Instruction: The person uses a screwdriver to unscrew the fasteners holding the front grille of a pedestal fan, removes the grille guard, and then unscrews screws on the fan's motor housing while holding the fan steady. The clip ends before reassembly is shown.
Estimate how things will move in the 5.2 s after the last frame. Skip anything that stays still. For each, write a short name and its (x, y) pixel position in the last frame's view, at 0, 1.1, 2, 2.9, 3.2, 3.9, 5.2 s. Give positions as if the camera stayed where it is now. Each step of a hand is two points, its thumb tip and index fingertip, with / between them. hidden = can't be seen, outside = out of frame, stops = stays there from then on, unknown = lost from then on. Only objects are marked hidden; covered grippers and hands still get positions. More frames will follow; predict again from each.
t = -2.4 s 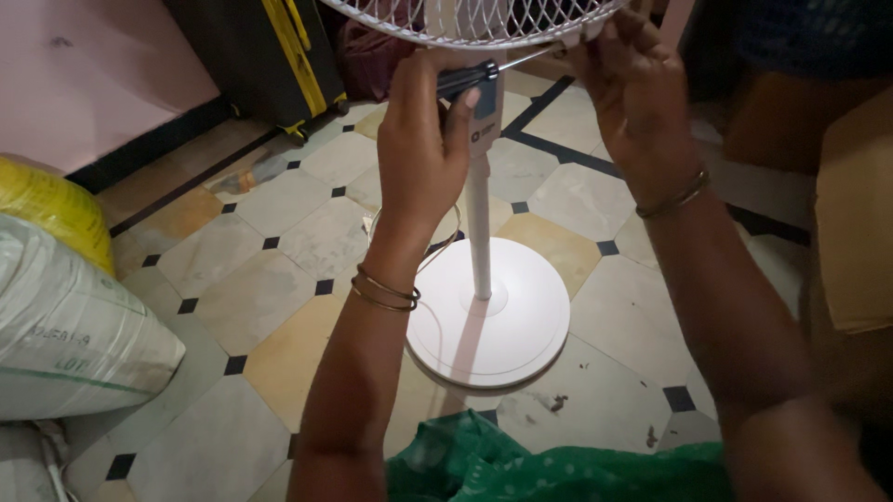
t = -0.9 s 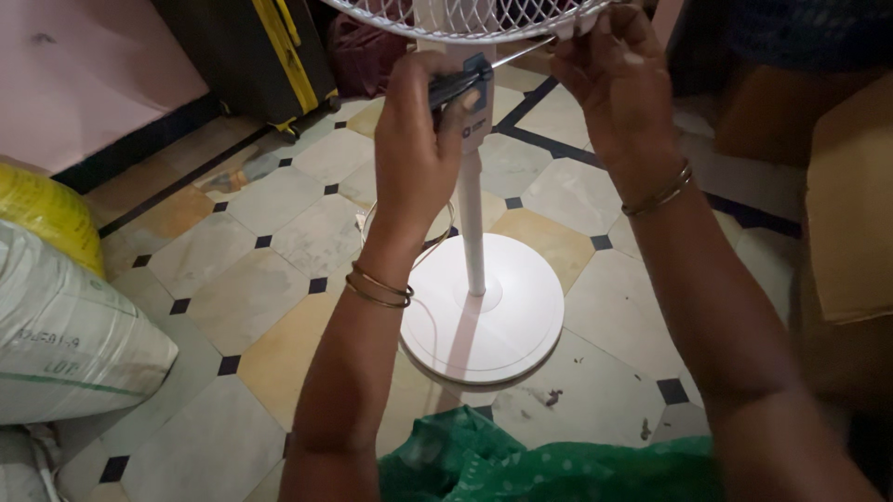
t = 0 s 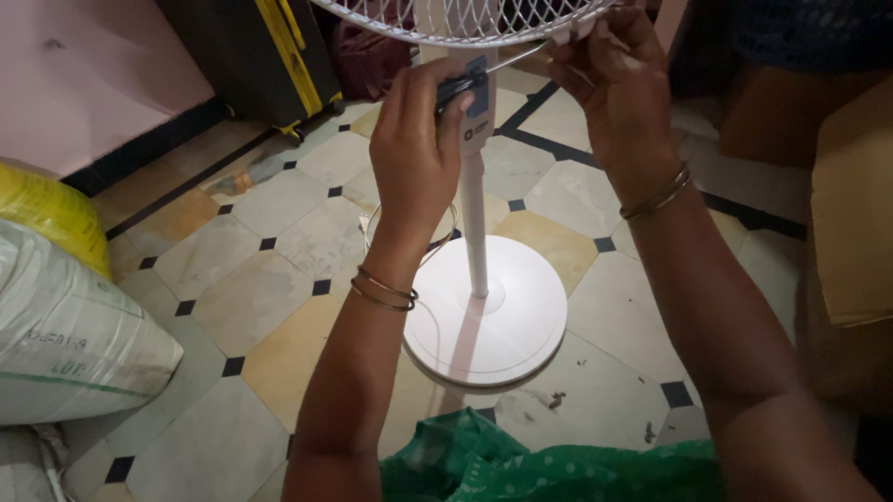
black-handled screwdriver: (474, 78) (482, 80) (487, 85) (487, 84) (481, 83) (485, 79) (495, 78)
left hand: (468, 90)/(454, 79) (474, 93)/(451, 89) (481, 92)/(450, 95) (485, 96)/(462, 84) (464, 80)/(452, 96) (481, 93)/(457, 87) (526, 49)/(550, 45)

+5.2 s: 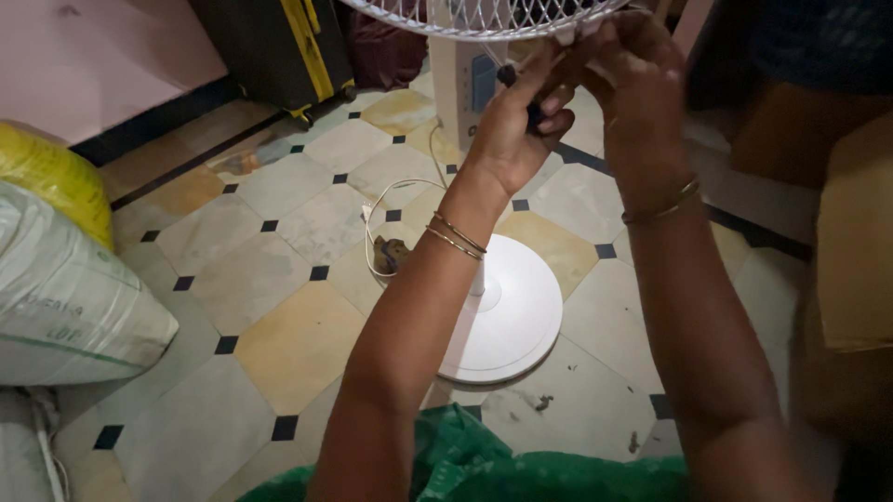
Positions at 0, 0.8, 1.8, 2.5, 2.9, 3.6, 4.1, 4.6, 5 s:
black-handled screwdriver: (509, 78) (503, 79) (510, 80) (497, 98) (486, 144) (462, 106) (476, 99) (482, 82) (481, 79)
left hand: (542, 51)/(566, 49) (539, 55)/(546, 45) (537, 51)/(554, 50) (543, 74)/(549, 59) (485, 156)/(474, 135) (461, 118)/(456, 87) (482, 120)/(474, 89) (478, 101)/(455, 70) (480, 97)/(463, 73)
right hand: (603, 28)/(596, 31) (602, 34)/(599, 36) (595, 33)/(584, 35) (592, 43)/(602, 26) (599, 53)/(614, 23) (593, 42)/(589, 37) (594, 50)/(598, 30) (608, 43)/(605, 36) (605, 41)/(605, 37)

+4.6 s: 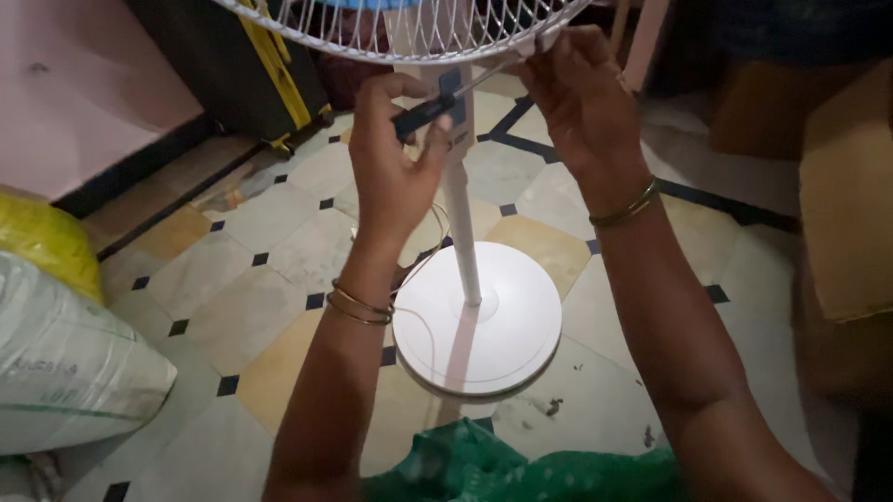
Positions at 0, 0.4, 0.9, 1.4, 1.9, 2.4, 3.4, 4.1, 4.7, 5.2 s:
left hand: (446, 119)/(419, 92) (446, 115)/(427, 94) (441, 111)/(425, 102) (443, 119)/(414, 108) (439, 117)/(413, 107) (445, 117)/(410, 99) (434, 116)/(414, 104) (428, 104)/(403, 108) (435, 107)/(409, 103) (439, 105)/(413, 105)

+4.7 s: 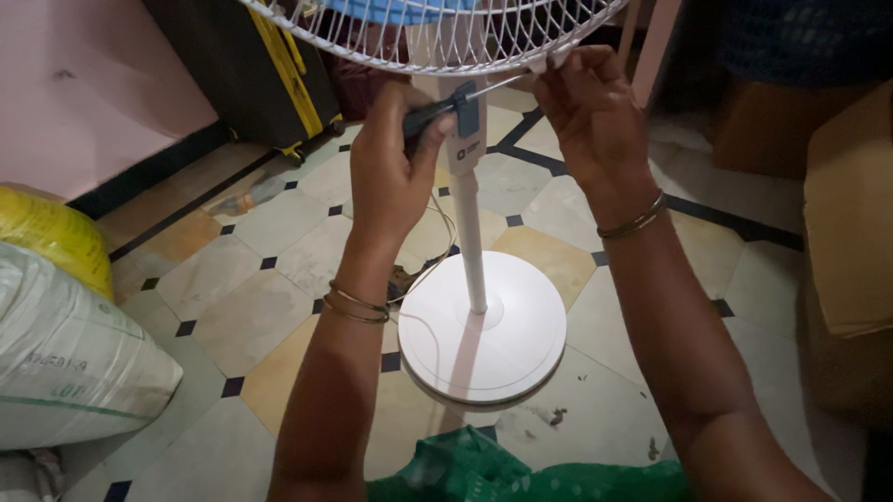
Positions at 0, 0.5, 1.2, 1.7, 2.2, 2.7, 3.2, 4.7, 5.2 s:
black-handled screwdriver: (455, 102) (461, 109) (467, 109) (458, 124) (452, 110) (456, 118) (457, 116) (465, 110) (464, 105)
left hand: (456, 114)/(430, 110) (459, 113)/(433, 112) (468, 123)/(443, 103) (449, 124)/(447, 125) (443, 126)/(424, 105) (459, 131)/(447, 115) (461, 129)/(449, 110) (478, 124)/(444, 108) (474, 115)/(447, 103)

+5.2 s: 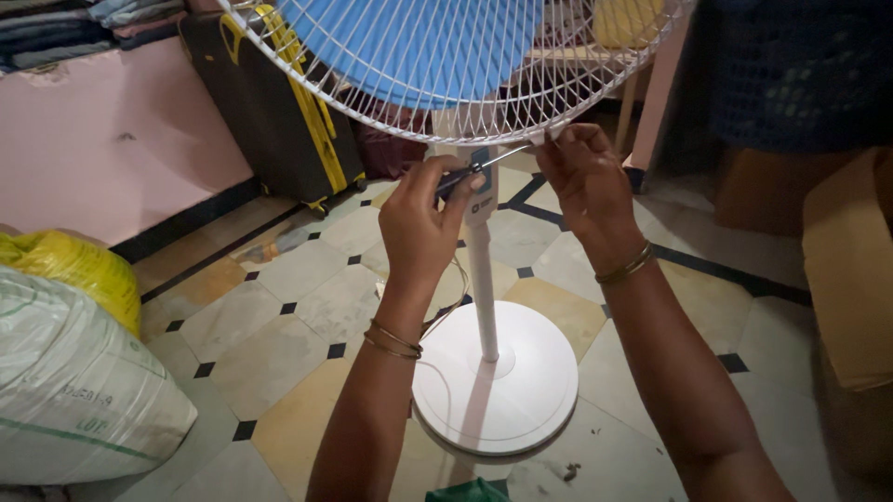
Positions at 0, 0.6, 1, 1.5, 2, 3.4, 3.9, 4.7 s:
black-handled screwdriver: (473, 169) (474, 169) (476, 171) (475, 174) (481, 179) (422, 195) (511, 193) (512, 199)
left hand: (481, 177)/(459, 167) (480, 177)/(459, 168) (480, 177)/(461, 171) (479, 180)/(462, 172) (474, 173)/(463, 194) (423, 162)/(434, 165) (507, 152)/(529, 147) (509, 144)/(537, 152)
right hand: (569, 134)/(570, 132) (569, 135)/(570, 123) (573, 135)/(568, 126) (574, 134)/(567, 125) (570, 134)/(564, 127) (559, 138)/(558, 130) stops

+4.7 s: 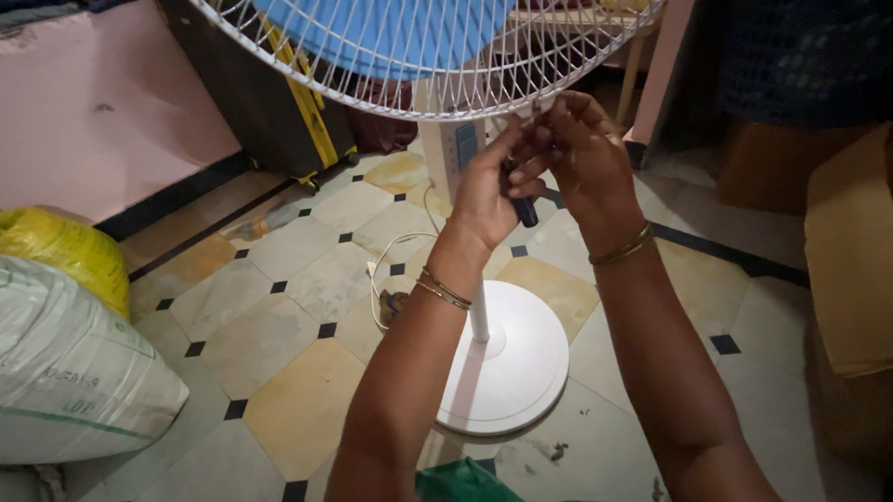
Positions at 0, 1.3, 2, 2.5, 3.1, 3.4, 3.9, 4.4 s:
black-handled screwdriver: (511, 176) (519, 169) (502, 213) (465, 183) (464, 169) (452, 158) (454, 164) (460, 163)
left hand: (510, 116)/(539, 125) (508, 118)/(525, 132) (510, 182)/(516, 174) (471, 192)/(465, 174) (468, 177)/(458, 159) (450, 173)/(448, 147) (460, 171)/(433, 151) (463, 166)/(448, 168)

